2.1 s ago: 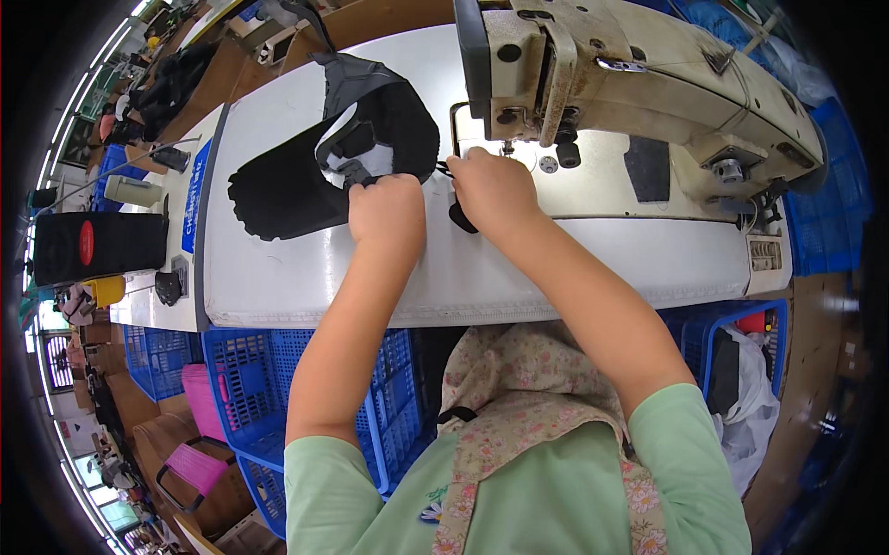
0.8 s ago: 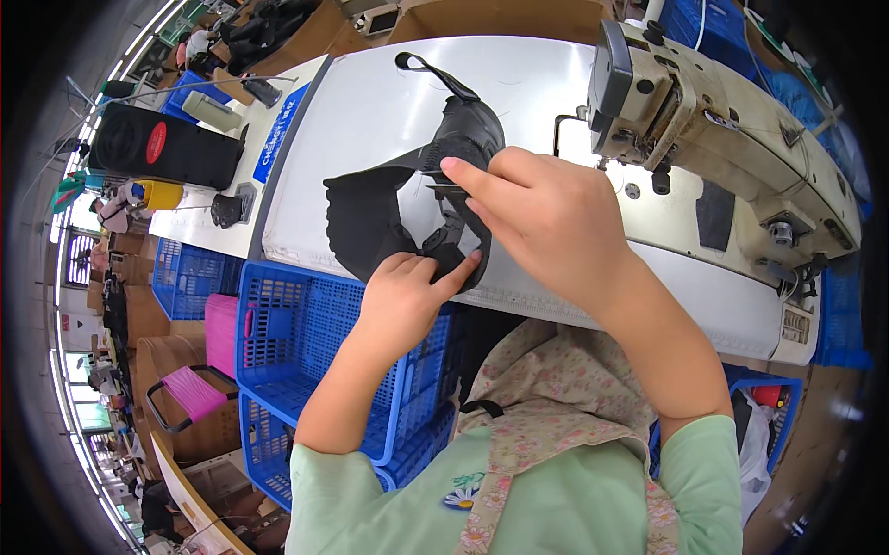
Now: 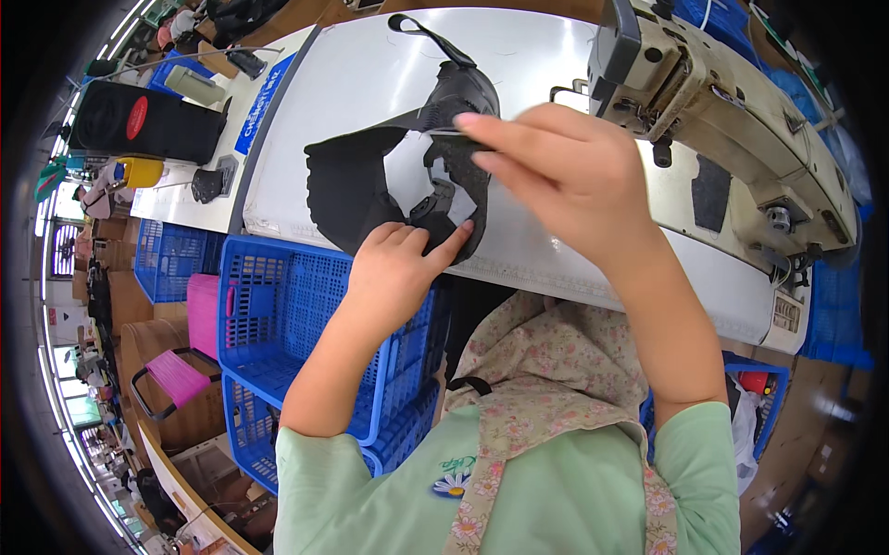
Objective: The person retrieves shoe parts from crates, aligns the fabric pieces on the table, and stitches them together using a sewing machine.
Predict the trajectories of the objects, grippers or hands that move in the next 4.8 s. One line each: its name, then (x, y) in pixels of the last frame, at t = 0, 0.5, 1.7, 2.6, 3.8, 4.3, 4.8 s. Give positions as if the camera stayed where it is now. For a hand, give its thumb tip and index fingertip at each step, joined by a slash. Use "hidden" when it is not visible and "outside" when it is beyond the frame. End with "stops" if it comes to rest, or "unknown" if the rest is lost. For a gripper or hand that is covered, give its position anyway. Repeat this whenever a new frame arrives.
black shoe upper with gray lining: (396, 166) (381, 166) (215, 159) hidden hidden hidden hidden
black thread snips: (451, 133) (546, 215) (520, 219) (523, 208) (539, 174) stops
black shoe upper with gray lining: hidden (304, 453) (304, 453) (304, 453) (309, 423) (303, 417) (252, 470)
left hand: (425, 261)/(461, 229) (429, 267)/(434, 240) (247, 154)/(243, 171) (292, 439)/(284, 441) (325, 410)/(333, 410) (295, 432)/(306, 426) (252, 500)/(252, 494)
right hand: (493, 164)/(469, 128) (554, 221)/(563, 176) (520, 223)/(525, 193) (553, 185)/(552, 161) (582, 156)/(581, 136) (580, 157)/(581, 137) (585, 151)/(573, 147)

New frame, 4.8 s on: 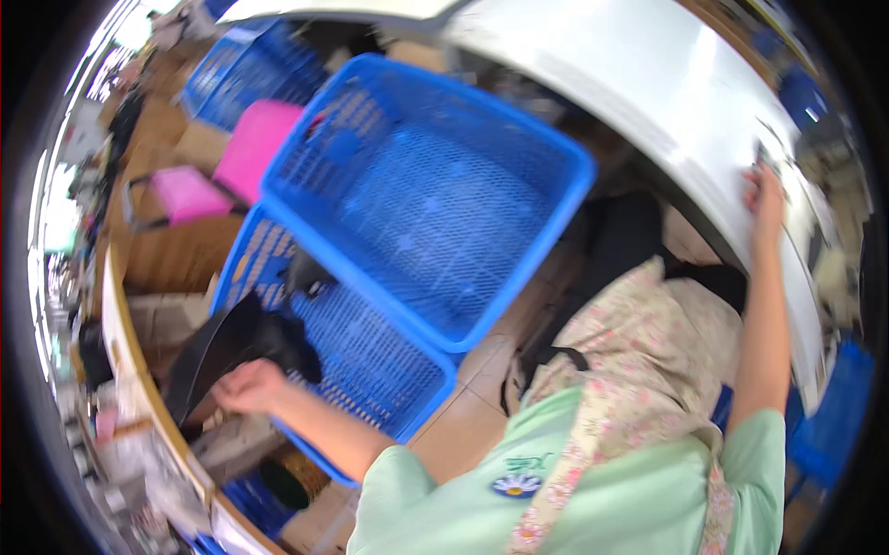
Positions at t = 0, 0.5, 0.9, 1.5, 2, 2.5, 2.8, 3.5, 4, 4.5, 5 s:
black thread snips: (761, 158) (807, 309) (812, 359) stops
black shoe upper with gray lining: (236, 347) (651, 167) (721, 160) (719, 122) (794, 183) (811, 239) (758, 206) (757, 204) (752, 217) (699, 225) (730, 237)
dark gray fabric panel: hidden (772, 449) (753, 436) (733, 422) (730, 440) (771, 363) (701, 357) (703, 335) (721, 329) stops
left hand: (219, 388)/(222, 381) (563, 103)/(633, 111) (658, 68)/(691, 100) (652, 53)/(694, 80) (740, 134)/(762, 123) (765, 191)/(790, 200) (729, 181)/(757, 176) (736, 171)/(758, 174) (712, 173)/(734, 167) (694, 50)/(689, 52) (704, 236)/(757, 234)
right hand: (765, 166)/(751, 160) (788, 303)/(792, 292) (801, 360)/(806, 347) (725, 434)/(749, 432) (734, 448)/(745, 453) (790, 357)/(793, 312) (732, 342)/(722, 315) (735, 310)/(718, 304) (750, 303)/(729, 287) (730, 267)/(708, 249) (742, 277)/(724, 267)

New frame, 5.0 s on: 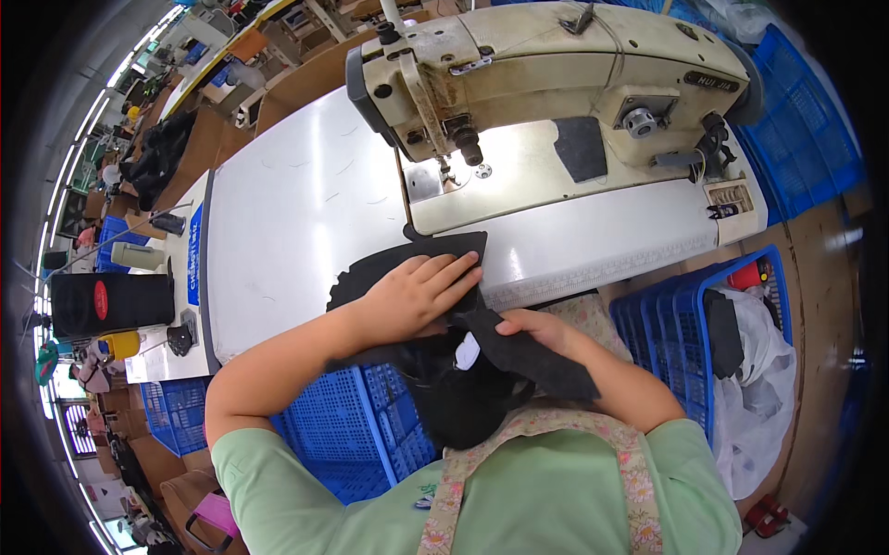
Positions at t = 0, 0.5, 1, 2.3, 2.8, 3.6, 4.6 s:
black shoe upper with gray lining: (438, 333) (445, 322) (440, 293) (444, 297) (463, 277) (483, 231) (414, 214)
dark gray fabric panel: (535, 358) (560, 236) (548, 201) (516, 181) (508, 184) hidden hidden
left hand: (436, 334)/(477, 269) (432, 280)/(466, 247) (434, 258)/(448, 221) (435, 259)/(450, 229) (453, 241)/(452, 236) (356, 220)/(359, 203) (411, 420)/(399, 410)
right hand: (498, 327)/(474, 337) (539, 211)/(535, 198) (492, 234)/(487, 208) (476, 229)/(464, 214) (492, 220)/(472, 205) (490, 192)/(485, 194) (444, 226)/(424, 238)

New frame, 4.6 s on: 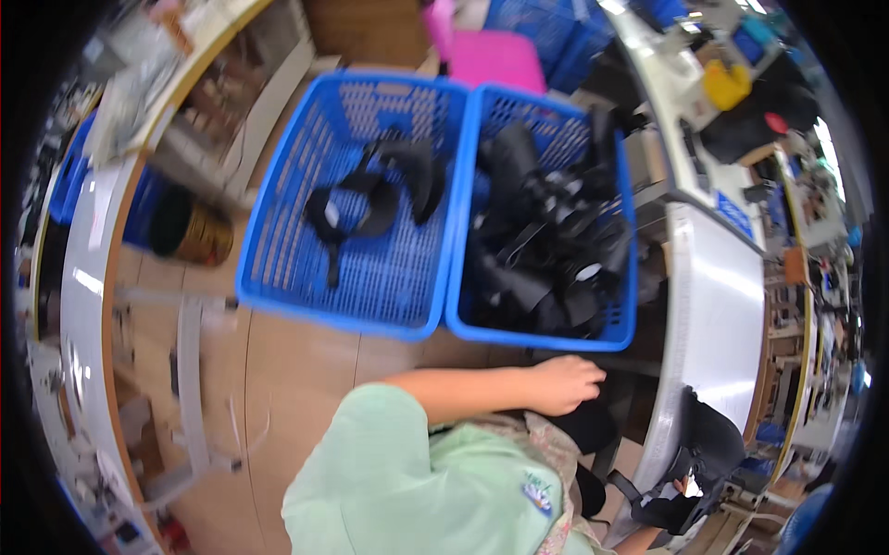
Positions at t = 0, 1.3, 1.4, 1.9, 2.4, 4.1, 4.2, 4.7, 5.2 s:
black shoe upper with gray lining: (694, 458) (644, 463) (645, 464) (654, 461) (651, 463) (656, 468) stops
left hand: (577, 401)/(591, 395) (660, 459)/(669, 468) (663, 458)/(672, 468) (668, 445)/(672, 464) (668, 444)/(671, 464) (668, 463)/(675, 468) stops
right hand: (676, 467)/(681, 458) (657, 479)/(658, 475) (658, 478)/(659, 474) (664, 491)/(670, 487) (659, 488)/(667, 481) (671, 489)/(674, 484) stops

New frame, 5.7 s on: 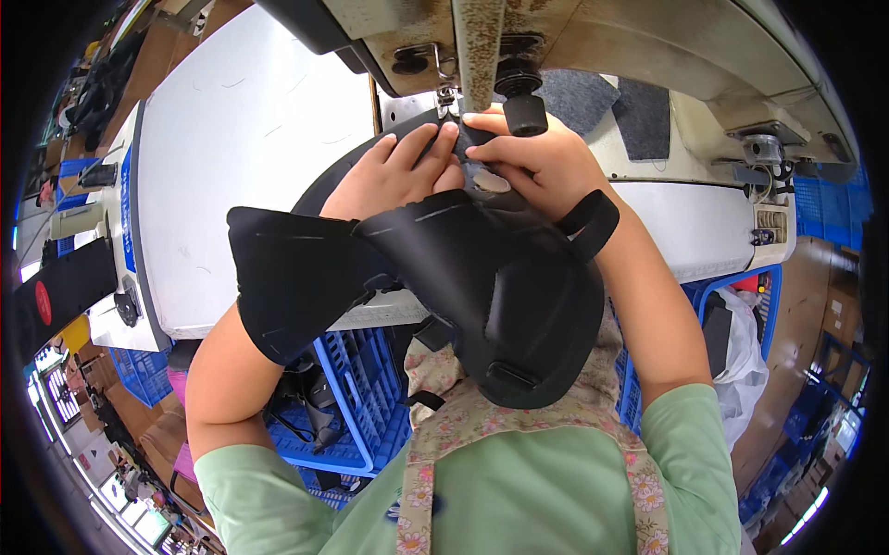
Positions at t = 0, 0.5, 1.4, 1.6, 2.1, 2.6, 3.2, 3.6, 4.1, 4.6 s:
black shoe upper with gray lining: (433, 264) (433, 262) (434, 262) (434, 262) (434, 257) (450, 262) (446, 243) (440, 213) (437, 193) (432, 192)
dark gray fabric panel: (563, 104) (564, 104) (563, 102) (563, 102) (563, 101) (562, 103) (563, 95) (562, 84) hidden hidden
left hand: (438, 197)/(449, 159) (435, 202)/(447, 163) (433, 207)/(451, 157) (432, 207)/(450, 157) (430, 204)/(454, 152) (434, 196)/(453, 155) (427, 174)/(432, 148) (437, 132)/(423, 120) (432, 117)/(425, 117) (431, 113)/(425, 114)
right hand: (499, 163)/(475, 151) (492, 158)/(482, 155) (494, 161)/(484, 157) (492, 161)/(484, 155) (494, 163)/(484, 155) (475, 189)/(491, 185) (492, 151)/(492, 160) (485, 128)/(480, 119) (489, 123)/(471, 116) (499, 124)/(476, 111)

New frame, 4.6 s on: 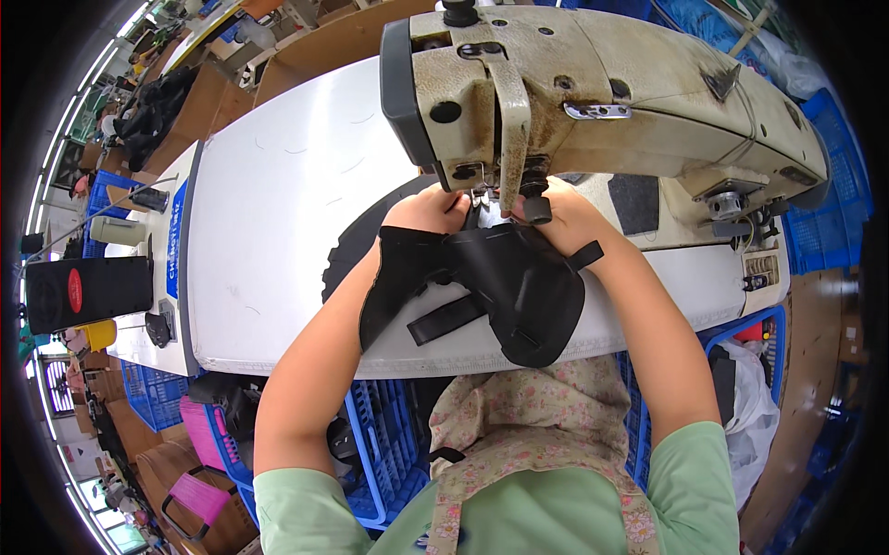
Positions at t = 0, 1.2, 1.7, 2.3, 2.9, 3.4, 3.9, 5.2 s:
black shoe upper with gray lining: (465, 266) (453, 259) (444, 246) (434, 253) (424, 263) (433, 275) (440, 273) (427, 236)
dark gray fabric panel: hidden (578, 186) (560, 205) (539, 228) (506, 225) (511, 229) (504, 227) (496, 209)
left hand: (466, 200)/(460, 201) (386, 281)/(394, 265) (447, 255)/(439, 247) (470, 261)/(461, 249) (487, 290)/(478, 250) (506, 302)/(485, 255) (513, 301)/(490, 250) (488, 263)/(467, 221)
right hand: (520, 211)/(502, 200) (514, 217)/(506, 208) (487, 240)/(482, 233) (481, 274)/(505, 272) (517, 253)/(511, 220) (518, 253)/(512, 222) (527, 251)/(517, 220) (526, 238)/(511, 217)

